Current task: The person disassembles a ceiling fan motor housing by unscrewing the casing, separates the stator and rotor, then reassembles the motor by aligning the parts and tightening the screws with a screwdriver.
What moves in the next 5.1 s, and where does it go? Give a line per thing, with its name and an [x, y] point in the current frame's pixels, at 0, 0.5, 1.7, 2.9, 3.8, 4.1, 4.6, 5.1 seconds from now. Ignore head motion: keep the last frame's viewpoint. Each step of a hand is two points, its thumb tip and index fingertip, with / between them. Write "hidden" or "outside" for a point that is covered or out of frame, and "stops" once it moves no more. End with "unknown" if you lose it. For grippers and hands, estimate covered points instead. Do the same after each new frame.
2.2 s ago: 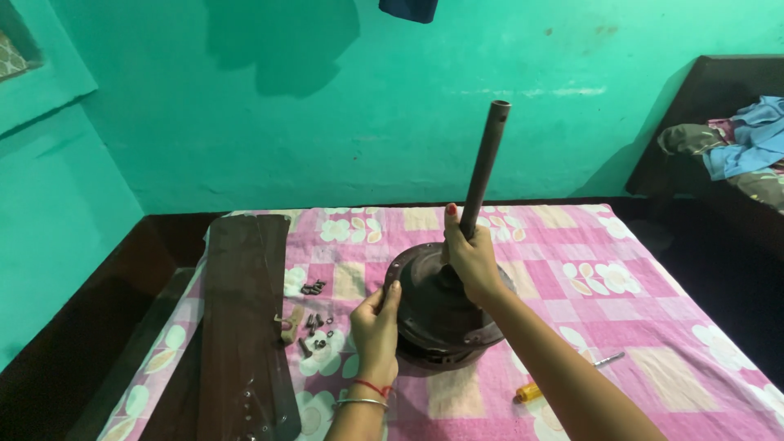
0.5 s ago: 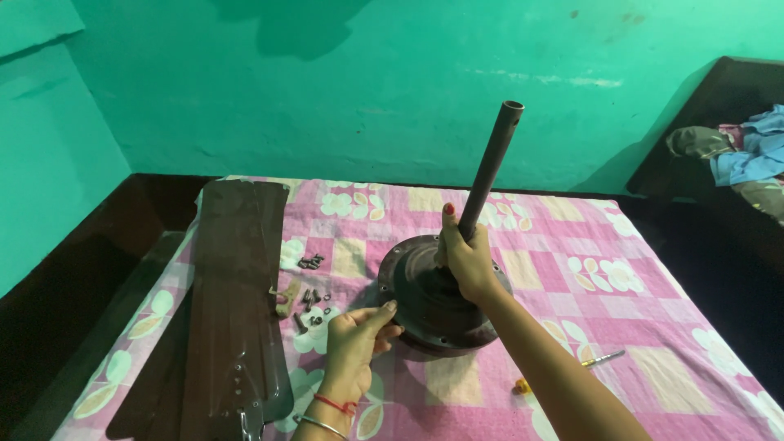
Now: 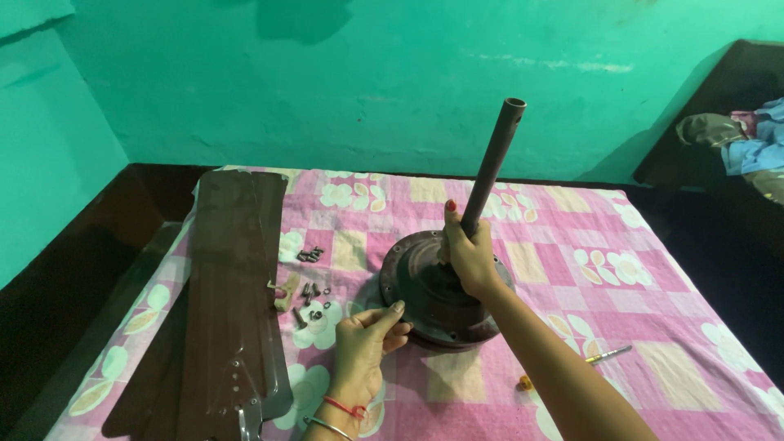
brown ceiling fan motor with downrod: [441, 282] [442, 276] [448, 271] [447, 274] [468, 293] stops
left hand: [400, 305]/[401, 315] [398, 301]/[400, 311] [466, 351]/[379, 276] [465, 349]/[374, 278] [458, 346]/[381, 278] [460, 345]/[383, 274] stops
right hand: [450, 205]/[453, 237] [452, 207]/[454, 238] [444, 216]/[453, 246] [445, 217]/[456, 247] [465, 342]/[510, 261] [464, 354]/[515, 261] [462, 352]/[506, 266] [471, 355]/[521, 261]

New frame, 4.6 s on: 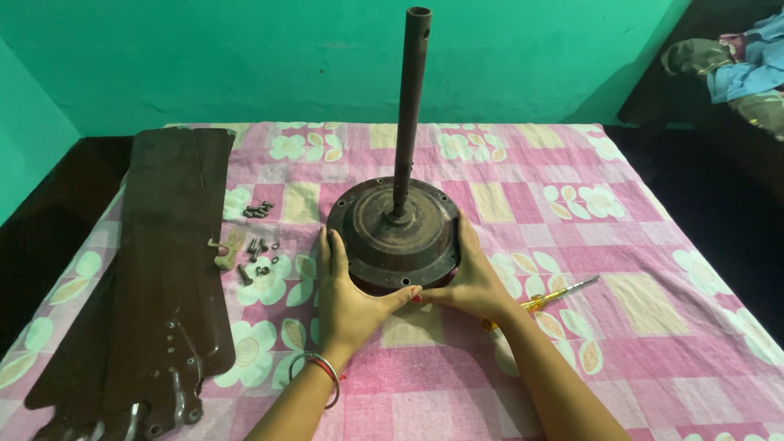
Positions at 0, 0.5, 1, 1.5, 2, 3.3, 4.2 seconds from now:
brown ceiling fan motor with downrod: [396, 228] [392, 227] [397, 237] [382, 248] [382, 248] [394, 231] [394, 230]
yellow-handled screwdriver: [539, 301] [539, 301] [521, 310] [508, 233] [390, 234] [416, 207] [433, 209]
left hand: [413, 290]/[330, 226] [412, 291]/[325, 222] [384, 266]/[331, 220] [399, 277]/[368, 233] [407, 253]/[397, 230] [430, 225]/[414, 147] [447, 217]/[446, 155]
right hand: [419, 300]/[463, 209] [426, 302]/[477, 202] [498, 331]/[497, 310] [491, 231]/[503, 210] [419, 228]/[412, 191] [409, 303]/[469, 211] [412, 300]/[473, 209]

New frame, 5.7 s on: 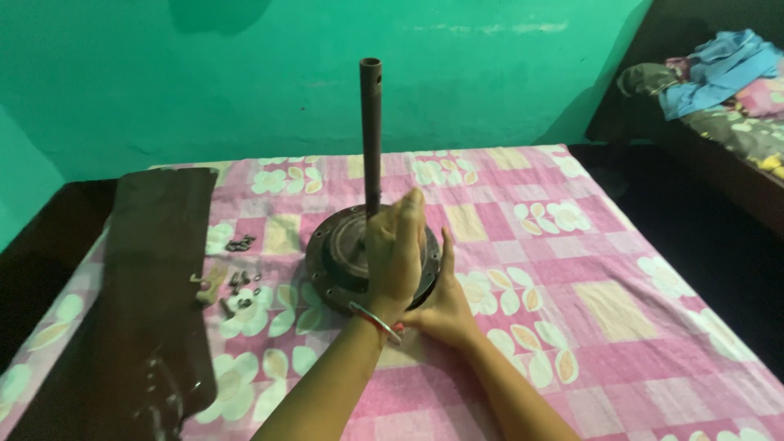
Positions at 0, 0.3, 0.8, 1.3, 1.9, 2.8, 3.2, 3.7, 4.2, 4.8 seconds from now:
brown ceiling fan motor with downrod: [365, 251] [366, 249] [363, 251] [385, 254] [362, 254] [366, 261] [375, 256] stops
yellow-handled screwdriver: [414, 233] [425, 228] [405, 240] [385, 252] hidden hidden [452, 273] [470, 304] [463, 323] [463, 323]
left hand: [408, 194]/[415, 234] [423, 193]/[429, 233] [400, 200]/[409, 238] [361, 194]/[376, 231] [398, 187]/[400, 235] [393, 178]/[412, 226] [415, 238]/[433, 262] [447, 304]/[450, 287] [382, 205]/[387, 186] [342, 113]/[343, 95]
right hand: [388, 322]/[450, 227] [391, 323]/[440, 232] [385, 324]/[440, 230] [383, 325]/[439, 233] [383, 324]/[432, 241] [406, 323]/[442, 241] [548, 262]/[543, 250] [487, 262]/[482, 280] [477, 269]/[476, 281] [481, 264]/[477, 278]

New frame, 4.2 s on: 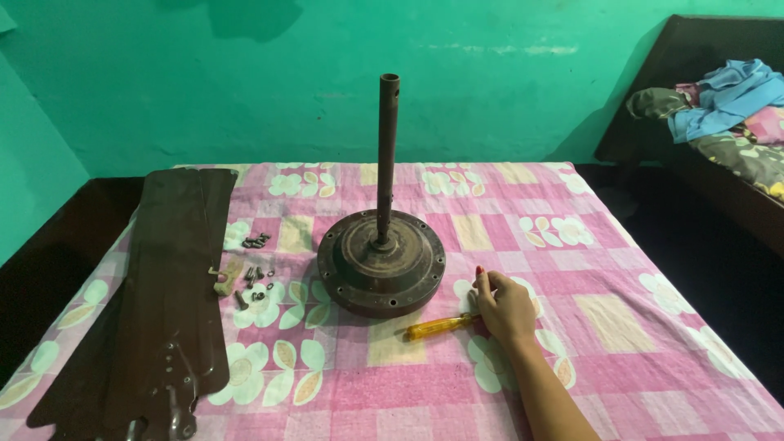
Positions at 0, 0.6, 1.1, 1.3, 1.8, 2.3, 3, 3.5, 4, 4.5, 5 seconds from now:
left hand: [393, 200]/[398, 184] [363, 117]/[364, 102] [374, 134]/[373, 118] [378, 151]/[378, 135] [356, 250]/[353, 234] [265, 279]/[251, 259] [242, 289]/[235, 259] [251, 284]/[248, 270] [257, 278]/[253, 271] [276, 275]/[275, 265] [379, 273]/[380, 262]
right hand: [478, 272]/[476, 284] [482, 267]/[477, 281] [480, 267]/[477, 283] [481, 269]/[478, 286] [476, 274]/[477, 276] [403, 255]/[415, 229] [275, 277]/[273, 271] [289, 278]/[273, 269] [288, 286]/[280, 276] [409, 288]/[403, 274] [408, 299]/[401, 285]

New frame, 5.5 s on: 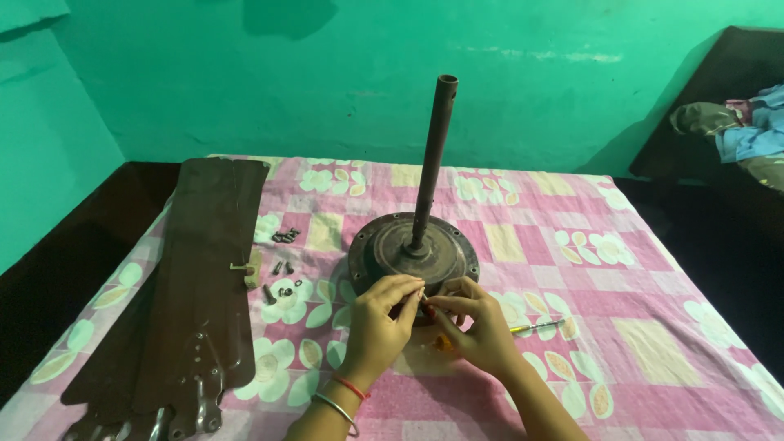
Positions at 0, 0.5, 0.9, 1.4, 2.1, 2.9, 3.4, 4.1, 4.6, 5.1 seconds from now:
yellow-handled screwdriver: [512, 330] [512, 330] [512, 330] [512, 330] [489, 334] [409, 313] [379, 270] [389, 255] [421, 226] [428, 229]
left hand: [417, 291]/[420, 280] [417, 296]/[419, 287] [421, 299]/[423, 290] [426, 302]/[428, 292] [417, 299]/[419, 287] [398, 285]/[397, 271] [395, 265]/[372, 226] [400, 261]/[378, 195] [434, 237]/[411, 170] [437, 238]/[422, 173]
right hand: [437, 314]/[427, 300] [437, 320]/[427, 298] [435, 322]/[427, 299] [432, 320]/[427, 299] [475, 353]/[455, 329] [461, 311]/[456, 288] [434, 318]/[433, 294] [430, 319]/[429, 299] stops

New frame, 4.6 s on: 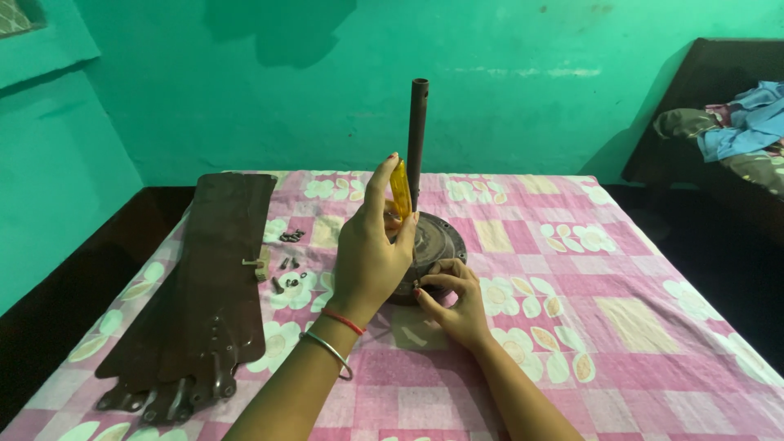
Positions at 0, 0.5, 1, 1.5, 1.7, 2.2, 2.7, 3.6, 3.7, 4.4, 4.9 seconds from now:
yellow-handled screwdriver: [403, 206] [408, 207] [413, 206] [422, 206] [418, 207] [425, 208] stops
left hand: [415, 216]/[391, 158] [418, 217]/[400, 160] [422, 212]/[407, 151] [436, 206]/[428, 146] [433, 207]/[423, 150] [438, 202]/[426, 149] [445, 203]/[434, 151] [449, 202]/[439, 148] [446, 203]/[438, 148] [442, 202]/[430, 145] [445, 192]/[436, 144]

